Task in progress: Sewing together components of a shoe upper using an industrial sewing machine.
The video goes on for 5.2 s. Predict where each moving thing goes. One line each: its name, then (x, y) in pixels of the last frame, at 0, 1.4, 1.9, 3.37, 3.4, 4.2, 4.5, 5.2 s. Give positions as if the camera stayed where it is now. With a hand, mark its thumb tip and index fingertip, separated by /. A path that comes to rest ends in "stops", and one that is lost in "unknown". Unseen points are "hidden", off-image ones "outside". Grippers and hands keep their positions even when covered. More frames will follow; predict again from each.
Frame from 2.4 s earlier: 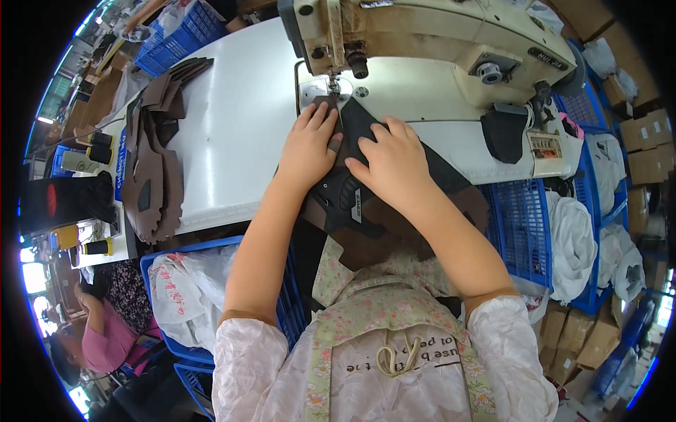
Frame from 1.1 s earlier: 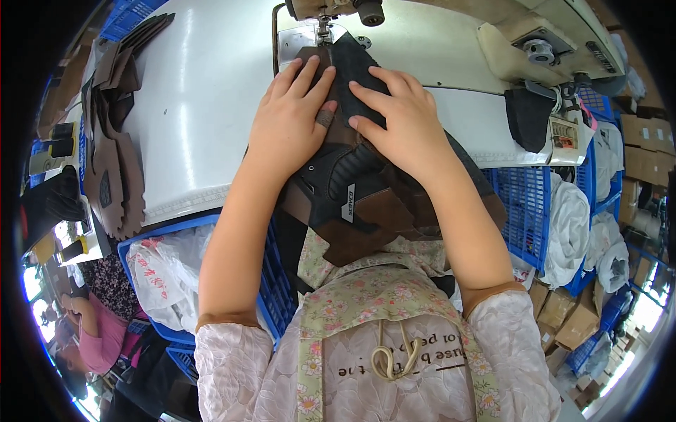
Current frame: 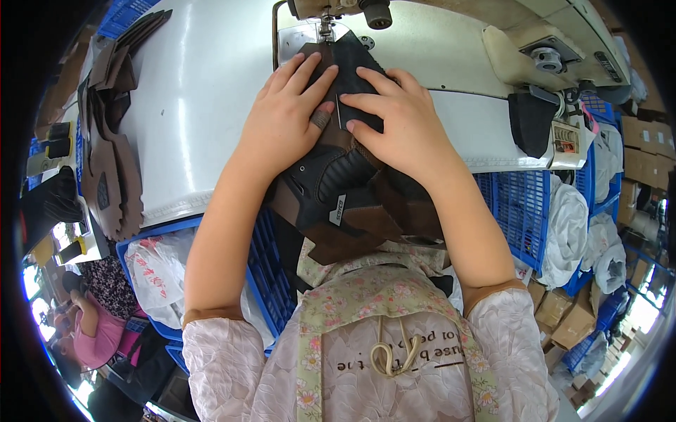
brown and black shoe upper: (354, 164) (347, 151) (349, 152) (343, 156) (343, 157) (343, 152) (346, 149) (341, 137)
left hand: (326, 102)/(336, 67) (322, 92)/(331, 58) (313, 92)/(326, 57) (313, 88)/(317, 56) (314, 86)/(316, 55) (314, 96)/(309, 62) (313, 88)/(308, 56) (309, 70)/(307, 44)
right hand: (355, 124)/(349, 100) (351, 113)/(345, 86) (345, 114)/(336, 87) (346, 111)/(338, 90) (348, 110)/(339, 91) (336, 129)/(348, 98) (339, 122)/(348, 91) (344, 109)/(351, 83)

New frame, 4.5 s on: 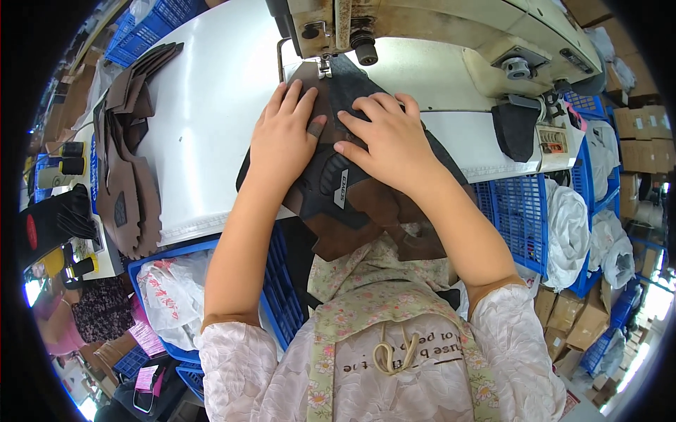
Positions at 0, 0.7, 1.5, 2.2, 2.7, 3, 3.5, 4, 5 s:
brown and black shoe upper: (349, 171) (344, 161) (340, 144) (342, 132) (341, 125) (342, 124) (346, 122) (350, 121) (351, 94)
left hand: (316, 118)/(310, 89) (312, 102)/(309, 79) (312, 83)/(308, 61) (309, 71)/(302, 56) (304, 62)/(303, 51) (305, 63)/(304, 51) (303, 70)/(308, 47) (292, 126)/(272, 112) (309, 118)/(282, 104)
right hand: (341, 148)/(347, 119) (345, 136)/(349, 112) (343, 116)/(343, 96) (343, 101)/(344, 85) (341, 94)/(343, 78) (343, 92)/(344, 76) (344, 91)/(345, 75) (361, 79)/(360, 67) (376, 64)/(367, 54)

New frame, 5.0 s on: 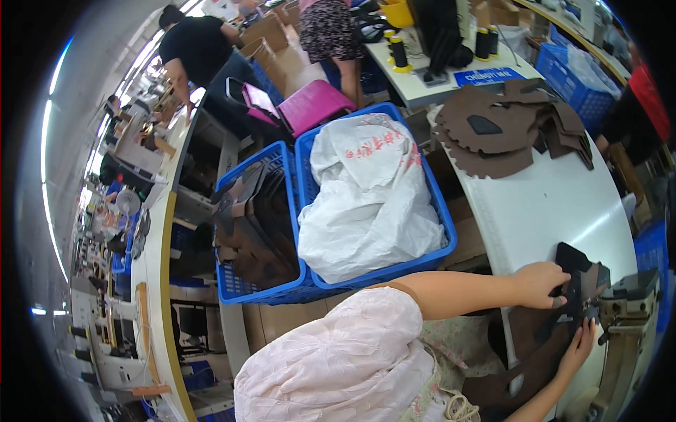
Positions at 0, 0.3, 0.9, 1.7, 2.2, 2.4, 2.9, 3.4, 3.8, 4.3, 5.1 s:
brown and black shoe upper: (565, 322) (565, 313) (562, 314) (564, 325) (551, 327) (546, 319) (543, 307) (547, 298) (549, 297) (555, 288) (558, 283)
left hand: (559, 304)/(563, 278) (558, 304)/(563, 278) (558, 304)/(563, 278) (562, 310)/(564, 291) (550, 290)/(558, 265) (552, 270)/(562, 256) (566, 254)/(578, 242) (575, 245)/(589, 241) (575, 250)/(588, 239) (545, 338)/(569, 317) (542, 332)/(556, 324)

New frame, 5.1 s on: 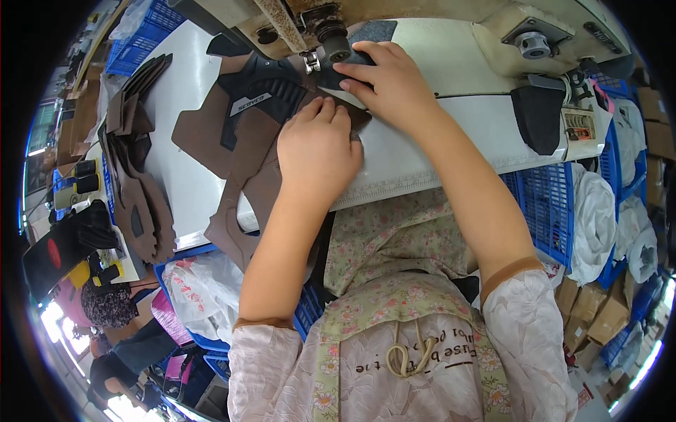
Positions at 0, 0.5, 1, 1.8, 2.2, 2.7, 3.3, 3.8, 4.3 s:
brown and black shoe upper: (272, 121) (271, 124) (273, 117) (272, 110) (273, 110) (270, 116) (276, 104) (274, 84) (265, 76)
left hand: (345, 138)/(339, 113) (343, 133)/(342, 106) (351, 121)/(345, 100) (348, 98)/(339, 97) (349, 97)/(341, 96) (353, 109)/(344, 77) (228, 244)/(246, 200) (156, 174)/(162, 141) (285, 123)/(306, 85)
right hand: (345, 85)/(340, 67) (347, 83)/(339, 66) (345, 77)/(339, 61) (340, 64)/(333, 49) (340, 62)/(335, 48) (344, 63)/(342, 50) (346, 69)/(346, 55) (323, 104)/(337, 91) (343, 112)/(337, 83)

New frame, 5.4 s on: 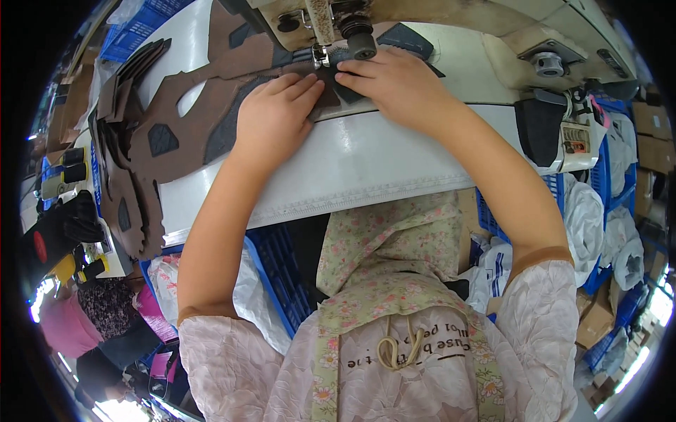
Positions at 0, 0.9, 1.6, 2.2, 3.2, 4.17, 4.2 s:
brown and black shoe upper: (264, 69) (264, 64) (263, 60) (260, 55) (257, 53) (246, 47) (245, 47)
left hand: (296, 112)/(320, 81) (294, 109)/(317, 82) (283, 105)/(306, 77) (291, 98)/(302, 79) (287, 93)/(302, 79) (283, 83)/(303, 67) (283, 83)/(303, 67)
right hand: (372, 88)/(341, 75) (369, 86)/(343, 71) (377, 99)/(364, 93) (367, 96)/(349, 86) (355, 90)/(355, 81) (348, 79)/(349, 74) (346, 78)/(349, 74)

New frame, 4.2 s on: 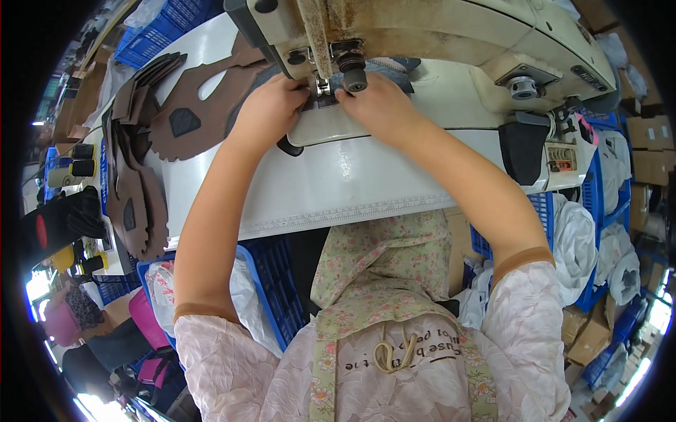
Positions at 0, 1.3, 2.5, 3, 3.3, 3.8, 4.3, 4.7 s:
brown and black shoe upper: (259, 70) (252, 70) (252, 69) (252, 67) (250, 72) (250, 70) (243, 72) (244, 84)
left hand: (290, 106)/(309, 92) (296, 97)/(306, 89) (296, 97)/(306, 88) (295, 96)/(305, 87) (300, 98)/(309, 87) (299, 96)/(306, 87) (291, 97)/(297, 89) (291, 96)/(298, 76)
right hand: (347, 105)/(349, 101) (337, 95)/(341, 88) (345, 95)/(347, 94) (346, 98)/(346, 93) (374, 134)/(363, 122) (597, 109)/(585, 100) (615, 72)/(607, 81) (581, 133)/(578, 129)

